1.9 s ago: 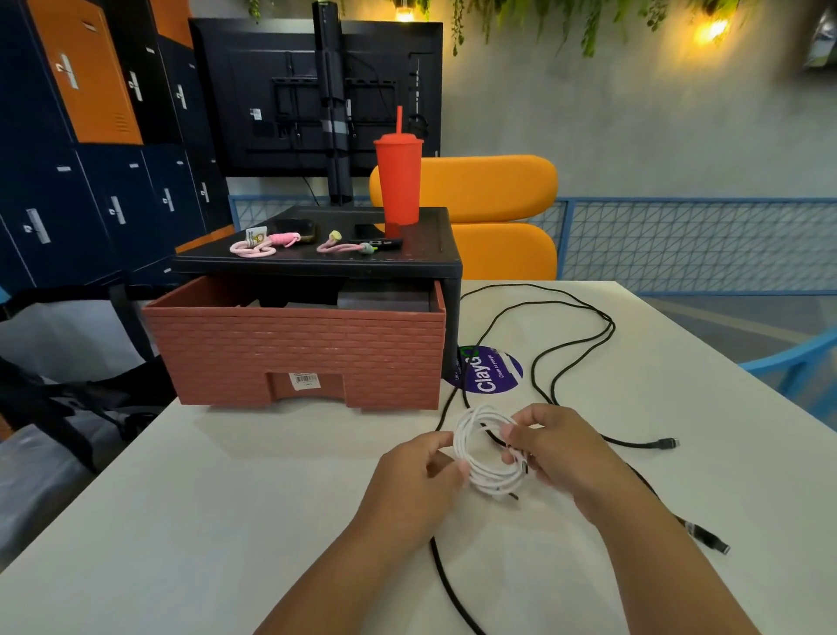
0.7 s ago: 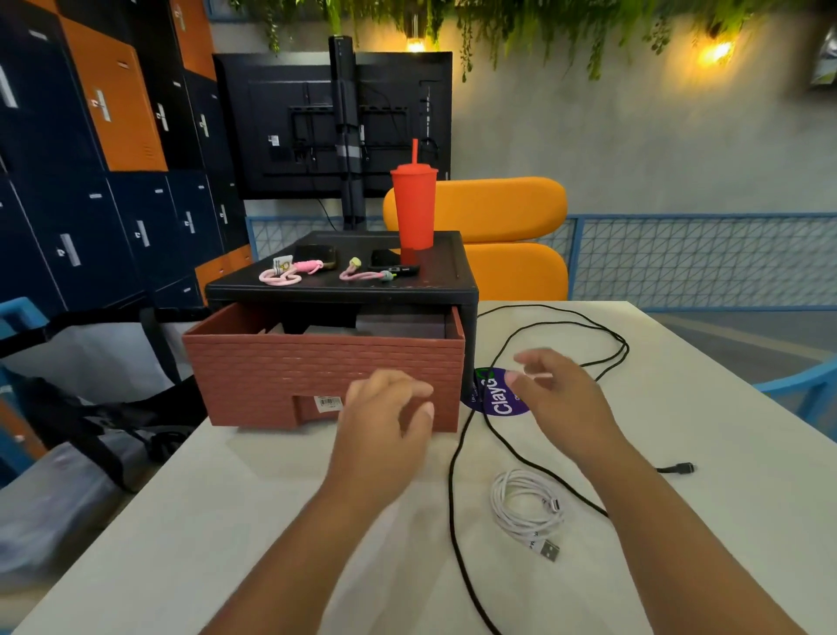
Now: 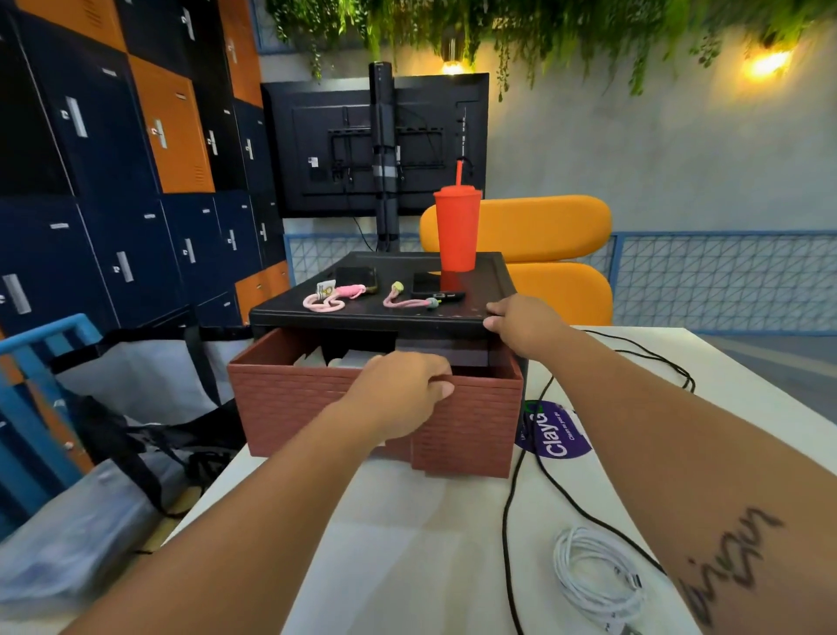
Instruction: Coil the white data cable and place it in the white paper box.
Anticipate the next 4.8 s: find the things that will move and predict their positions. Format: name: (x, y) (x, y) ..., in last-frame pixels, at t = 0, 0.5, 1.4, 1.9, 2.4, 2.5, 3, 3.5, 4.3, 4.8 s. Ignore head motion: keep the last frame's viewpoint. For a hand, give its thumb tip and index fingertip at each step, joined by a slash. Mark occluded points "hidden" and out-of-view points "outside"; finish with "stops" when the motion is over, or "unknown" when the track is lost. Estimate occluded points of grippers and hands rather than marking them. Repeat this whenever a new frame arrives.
reddish-brown plastic drawer: (377, 412) (348, 478) (322, 549) (322, 549) (322, 549) (322, 549) (322, 549) (322, 549) (318, 548) (341, 501)
white paper box: (345, 359) (345, 359) (339, 433) (345, 427) (396, 368) (396, 400) outside outside outside outside
left hand: (452, 377)/(451, 385) (437, 437)/(432, 455) (360, 445)/(311, 433) (329, 400)/(326, 406) (388, 313)/(412, 308) (390, 340)/(411, 327) outside/(264, 551) outside/(285, 605) (439, 495)/(426, 497) (447, 448)/(436, 448)
right hand: (486, 316)/(490, 301) (489, 319)/(494, 307) (488, 316)/(492, 301) (486, 320)/(492, 303) (475, 291)/(453, 288) (489, 355)/(470, 303) outside/(479, 592) outside (488, 322)/(491, 307) (484, 323)/(486, 309)

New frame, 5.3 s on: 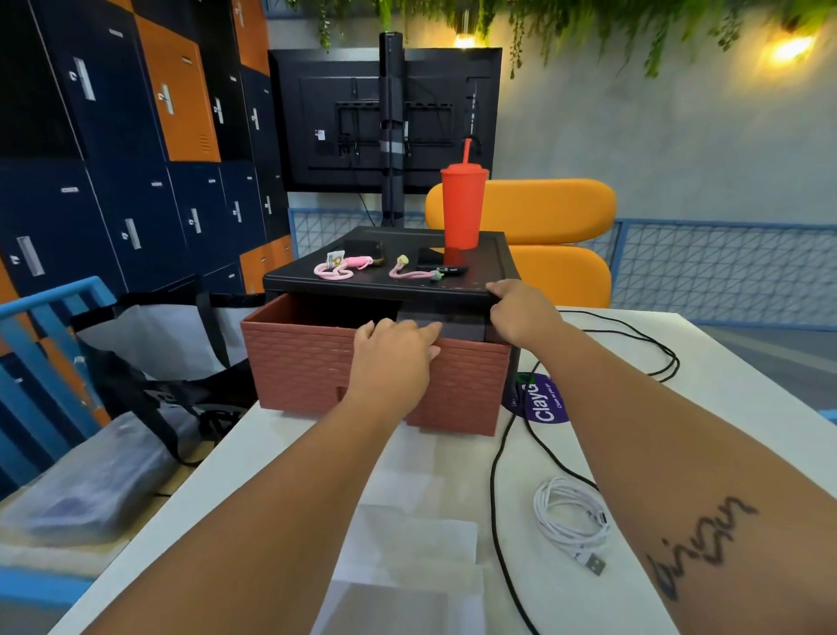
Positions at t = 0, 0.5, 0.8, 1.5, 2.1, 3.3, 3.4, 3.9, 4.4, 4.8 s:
white data cable: (572, 517) (572, 517) (572, 517) (572, 517) (565, 511) (491, 444) (491, 450) (483, 436) (458, 411) (448, 405)
white paper box: (403, 589) (403, 589) (403, 589) (411, 447) (414, 417) (454, 422) (457, 424) (445, 419) (421, 423) (409, 420)
left hand: (432, 336)/(436, 314) (406, 423)/(401, 364) (377, 478)/(378, 442) (351, 380)/(336, 365) (336, 360)/(350, 393) (421, 376)/(413, 401) (425, 379)/(413, 407) (392, 368)/(389, 399) (366, 368)/(359, 371) (411, 426)/(350, 353)
right hand: (500, 306)/(489, 279) (513, 339)/(514, 309) (450, 537)/(442, 507) (495, 371)/(485, 387) (555, 560)/(553, 523) (510, 472)/(481, 434) (504, 461)/(483, 431) (474, 467)/(468, 434) (484, 466)/(487, 395) (464, 489)/(480, 401)

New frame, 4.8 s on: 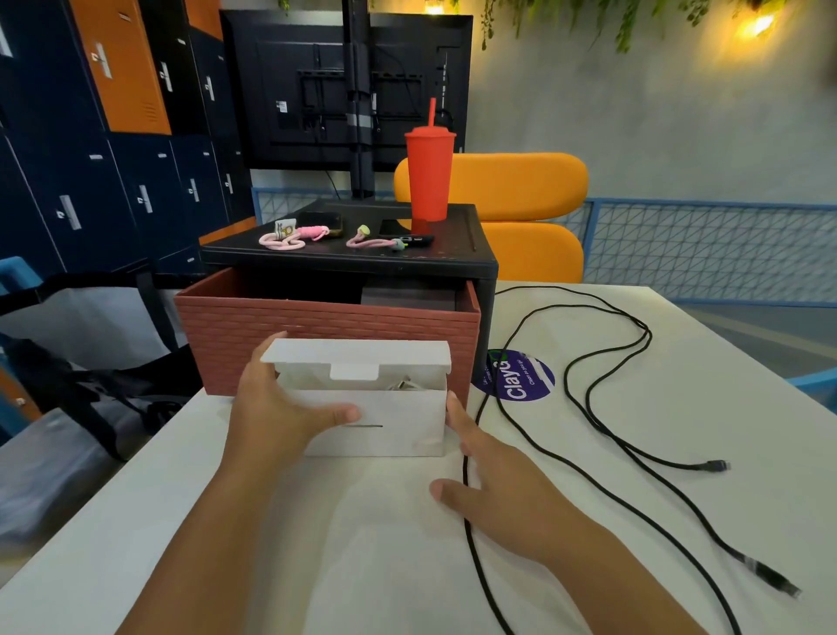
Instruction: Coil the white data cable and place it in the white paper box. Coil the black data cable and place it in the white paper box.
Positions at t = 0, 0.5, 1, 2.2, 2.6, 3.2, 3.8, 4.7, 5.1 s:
black data cable: (573, 399) (573, 399) (586, 416) (496, 393) (475, 413) (474, 447) (479, 458) (501, 440) (495, 436)
left hand: (369, 410)/(300, 331) (369, 406)/(286, 338) (403, 386)/(338, 313) (488, 423)/(509, 454) (415, 357)/(444, 323) (490, 431)/(513, 396) (480, 430)/(491, 436) (484, 446)/(500, 434) (457, 412)/(481, 423)
right hand: (427, 477)/(445, 379) (426, 476)/(443, 388) (619, 436)/(609, 418) (522, 410)/(527, 342) (480, 425)/(466, 440) (458, 484)/(458, 487) (495, 407)/(489, 439) (531, 376)/(558, 436) (521, 382)/(549, 442)

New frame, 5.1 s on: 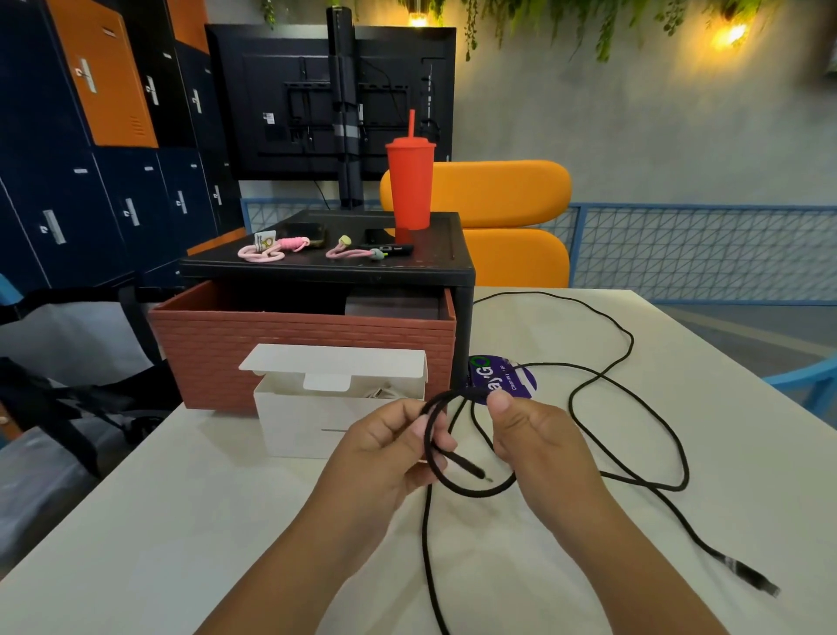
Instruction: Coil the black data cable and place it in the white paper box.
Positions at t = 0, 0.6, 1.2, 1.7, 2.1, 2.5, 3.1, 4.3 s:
black data cable: (471, 443) (475, 451) (413, 414) (431, 440) (462, 456) (435, 437) (434, 441) (417, 429)
left hand: (430, 420)/(452, 430) (441, 433)/(462, 478) (371, 385)/(419, 361) (437, 422)/(463, 413) (464, 435)/(493, 470) (404, 389)/(466, 402) (408, 395)/(447, 410) (384, 386)/(436, 401)
right hand: (489, 388)/(518, 448) (487, 386)/(498, 454) (471, 419)/(490, 459) (447, 520)/(483, 538) (493, 396)/(502, 399) (618, 354)/(617, 362) (681, 378)/(666, 348) (538, 449)/(554, 436)

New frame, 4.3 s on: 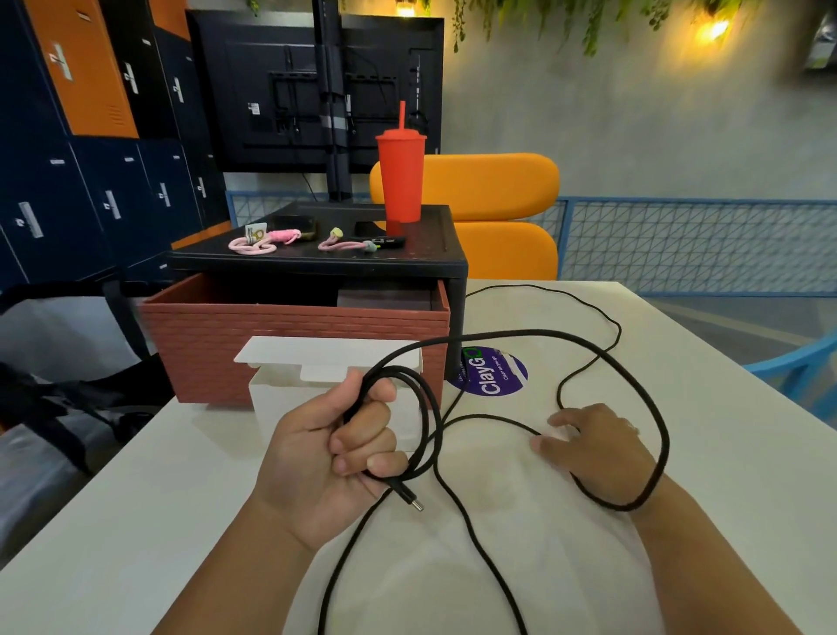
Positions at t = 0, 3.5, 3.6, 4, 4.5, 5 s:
black data cable: (412, 419) (408, 435) stops
left hand: (379, 376)/(432, 390) (377, 389)/(399, 415) (382, 396)/(405, 422) stops

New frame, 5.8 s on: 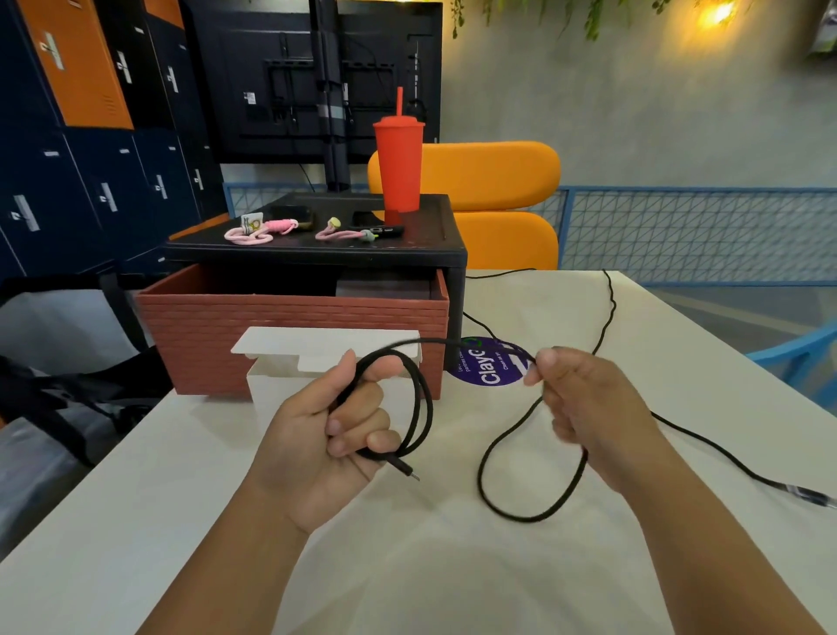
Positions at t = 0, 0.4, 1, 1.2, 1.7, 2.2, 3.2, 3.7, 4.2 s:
black data cable: (400, 403) (372, 377) (407, 396) (405, 396) (451, 445) (410, 409) (425, 418) (420, 435) (425, 445)
left hand: (360, 354)/(405, 363) (324, 361)/(376, 348) (425, 394)/(442, 365) (431, 388)/(421, 341) (483, 459)/(482, 468) (382, 359)/(436, 367) (401, 364)/(429, 391) (415, 401)/(403, 430) (406, 376)/(433, 418)
right hand: (532, 349)/(524, 391) (437, 416)/(466, 454) (404, 471)/(391, 457) (421, 446)/(411, 458) (535, 361)/(544, 374) (570, 339)/(559, 340) (441, 388)/(409, 368) (434, 390)/(406, 391) (451, 388)/(416, 401)

